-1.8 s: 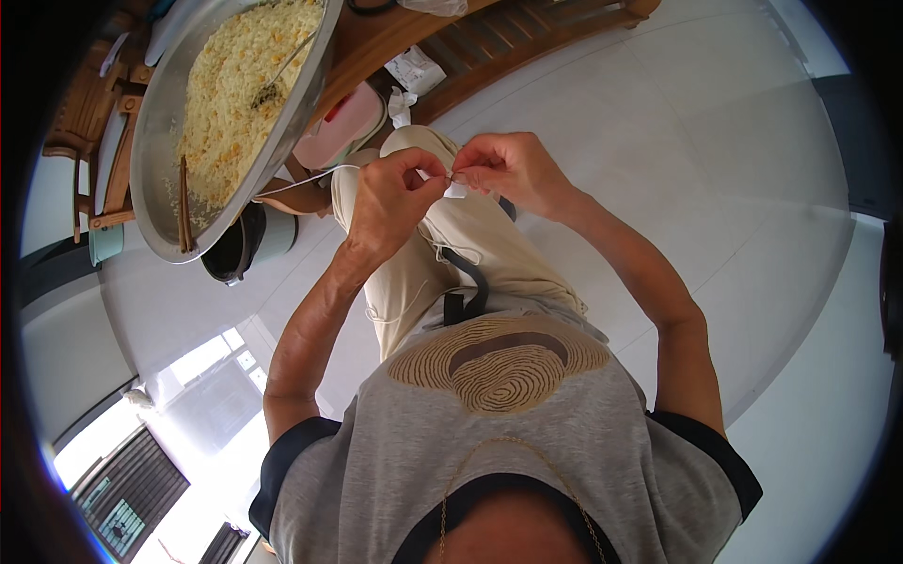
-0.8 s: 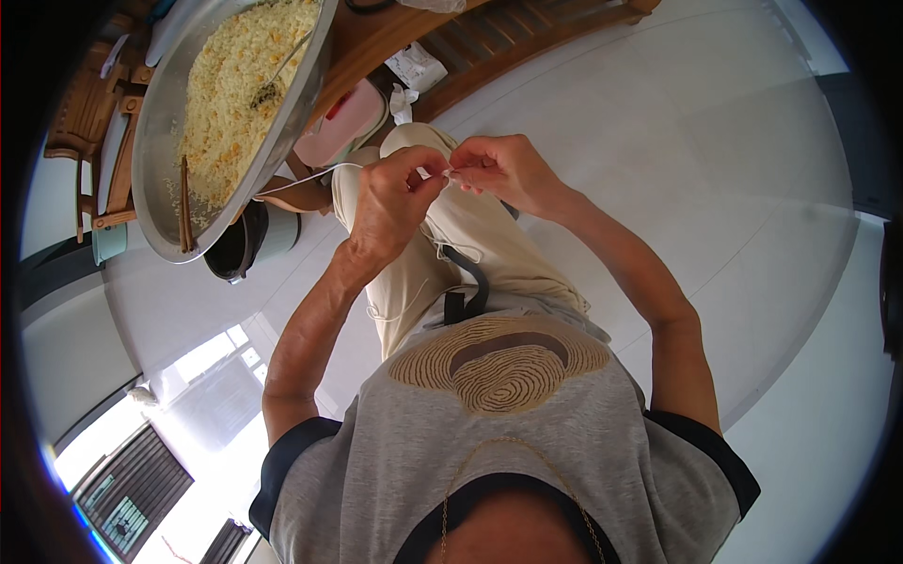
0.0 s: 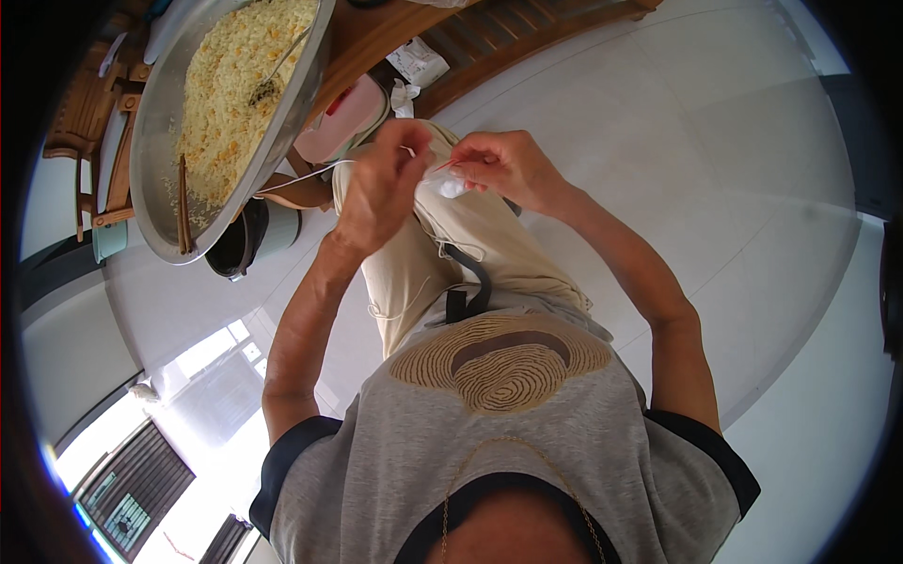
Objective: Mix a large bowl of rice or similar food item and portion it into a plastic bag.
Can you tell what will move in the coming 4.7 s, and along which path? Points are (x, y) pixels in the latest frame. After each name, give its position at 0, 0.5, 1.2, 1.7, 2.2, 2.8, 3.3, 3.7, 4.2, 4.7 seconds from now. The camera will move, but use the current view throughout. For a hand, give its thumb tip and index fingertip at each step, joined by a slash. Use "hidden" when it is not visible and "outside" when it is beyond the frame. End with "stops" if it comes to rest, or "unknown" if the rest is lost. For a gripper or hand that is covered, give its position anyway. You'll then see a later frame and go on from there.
small clear zip bag: (447, 179) (444, 176) (446, 182) (446, 178) (448, 180) (441, 187) (442, 175) (444, 174) (447, 165) (443, 161)
left hand: (421, 159)/(421, 137) (434, 167)/(433, 155) (416, 169)/(428, 172) (423, 176)/(429, 171) (425, 185)/(421, 178) (414, 188)/(408, 184) (426, 171)/(426, 160) (429, 169)/(430, 158) (426, 155)/(427, 145) (432, 148)/(434, 143)
right hand: (455, 171)/(454, 167) (456, 155)/(454, 156) (461, 165)/(457, 157) (464, 160)/(457, 154) (458, 165)/(452, 159) (450, 168)/(447, 166) (456, 157)/(453, 155) (456, 159)/(455, 157) (461, 145)/(458, 144) (457, 147)/(461, 143)

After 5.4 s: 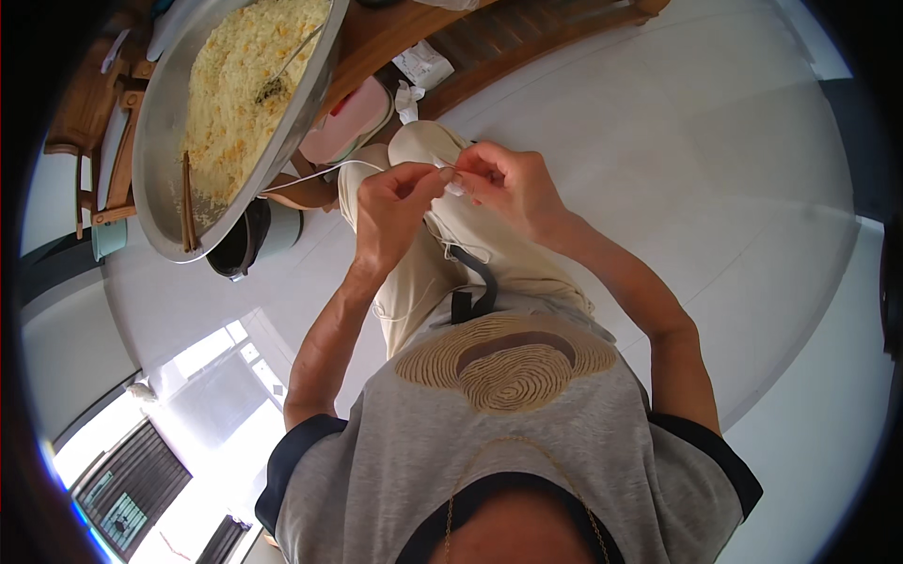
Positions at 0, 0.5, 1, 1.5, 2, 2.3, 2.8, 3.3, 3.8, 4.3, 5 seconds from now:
small clear zip bag: (451, 180) (448, 190) (456, 185) (460, 191) (461, 189) (460, 188) (470, 179) (607, 1) outside outside outside
left hand: (436, 165)/(433, 166) (439, 183)/(447, 186) (448, 181)/(455, 187) (449, 186)/(456, 188) (449, 187)/(455, 190) (449, 190)/(453, 191) (453, 179)/(451, 162) outside outside outside outside
right hand: (457, 180)/(460, 175) (458, 198)/(461, 193) (465, 188)/(464, 194) (470, 185)/(465, 194) (470, 195)/(465, 196) (474, 193)/(471, 199) (483, 171)/(480, 173) (627, 14)/(624, 13) outside outside outside

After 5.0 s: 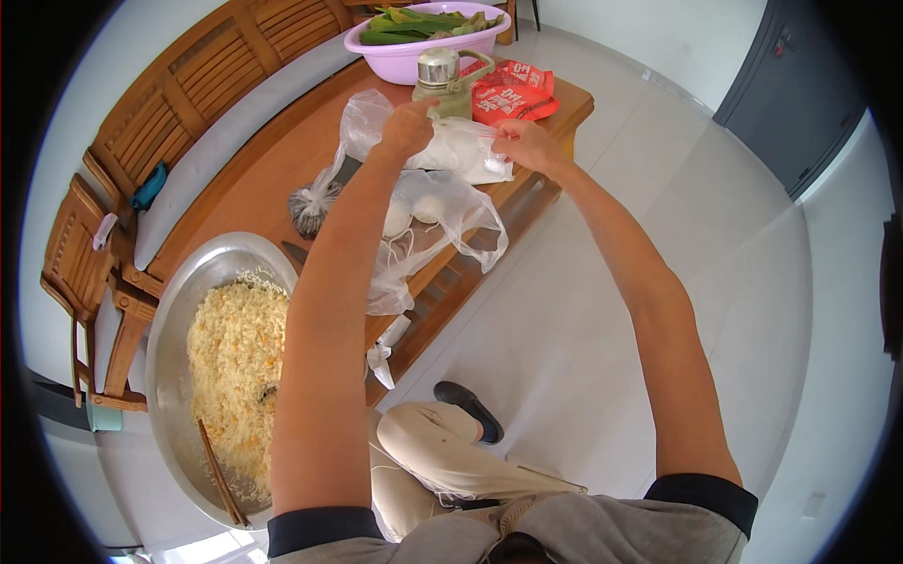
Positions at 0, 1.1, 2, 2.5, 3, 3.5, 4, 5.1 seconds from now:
small clear zip bag: (497, 158) (493, 113) (436, 96) (435, 141) hidden hidden hidden hidden
white plastic bag with handles: (454, 149) (463, 152) (454, 145) (447, 152) (428, 143) stops
large metal bowl of rice: (226, 378) (226, 378) (226, 378) (226, 378) (226, 378) (226, 378) (226, 378) (271, 361)
metal spoon: (268, 393) (268, 393) (268, 393) (268, 393) (268, 393) (279, 375) (241, 406) (245, 394)
pair of wooden chopsticks: (220, 475) (220, 475) (220, 475) (220, 475) (220, 475) (220, 475) (189, 456) (169, 467)
left hand: (428, 112)/(435, 105) (424, 121)/(423, 107) (403, 105)/(403, 104) (405, 88)/(400, 94) (307, 70)/(291, 48) (180, 459)/(179, 445) (202, 449)/(200, 439) (178, 451)/(177, 445)
right hand: (494, 146)/(499, 147) (492, 111)/(496, 112) (446, 89)/(449, 88) (442, 117)/(445, 110) (437, 130)/(435, 118) (301, 343)/(300, 339) (269, 365)/(269, 364) (214, 317)/(221, 319)

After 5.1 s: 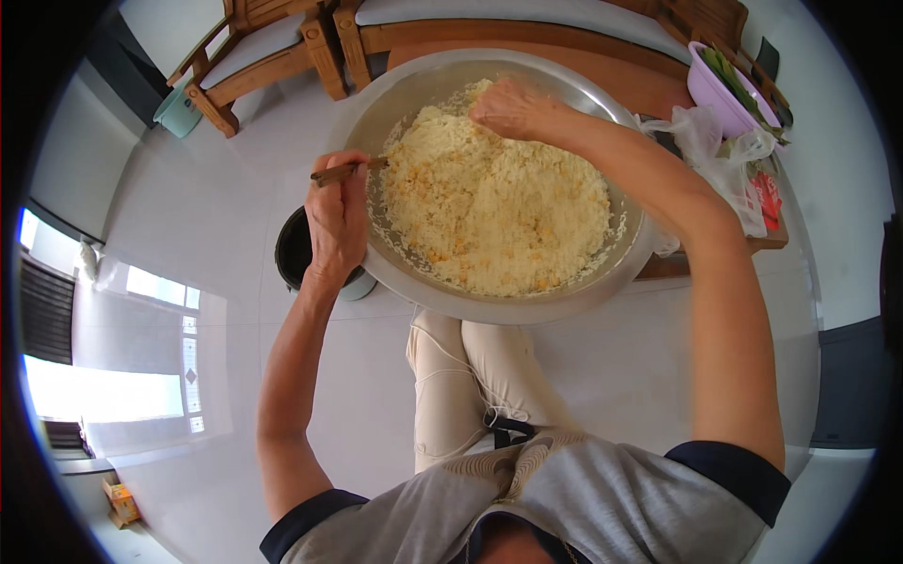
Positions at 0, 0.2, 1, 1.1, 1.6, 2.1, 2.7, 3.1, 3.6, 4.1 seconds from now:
large metal bowl of rice: (494, 186) (493, 191) (509, 179) (507, 179) (519, 196) (518, 187) (512, 172) (514, 195) (490, 203) (487, 187)
metal spoon: (516, 190) (513, 189) (493, 98) (491, 99) (551, 192) (549, 151) (501, 83) (592, 203) (488, 220) (497, 134)
right hand: (496, 109)/(500, 117) (541, 171)/(548, 175) (534, 85)/(526, 88) (531, 87)/(524, 88) (591, 183)/(591, 183) (578, 136)/(579, 137) (539, 74)/(547, 82) (612, 204)/(619, 205) (537, 204)/(544, 210) (539, 122)/(539, 126)

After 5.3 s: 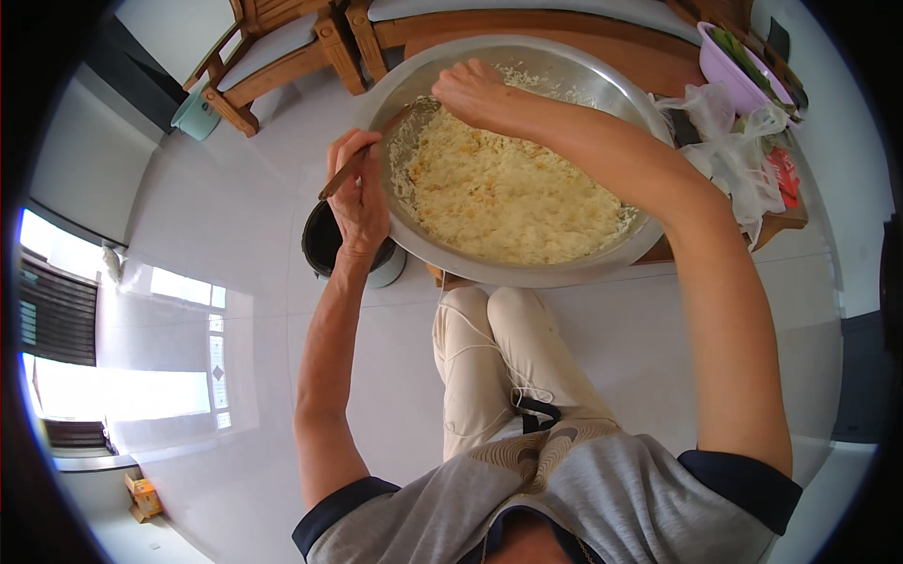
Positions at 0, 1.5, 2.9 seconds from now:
metal spoon: hidden (502, 77) (494, 95)
right hand: (458, 94)/(464, 97) (540, 62)/(539, 68) (531, 78)/(533, 84)

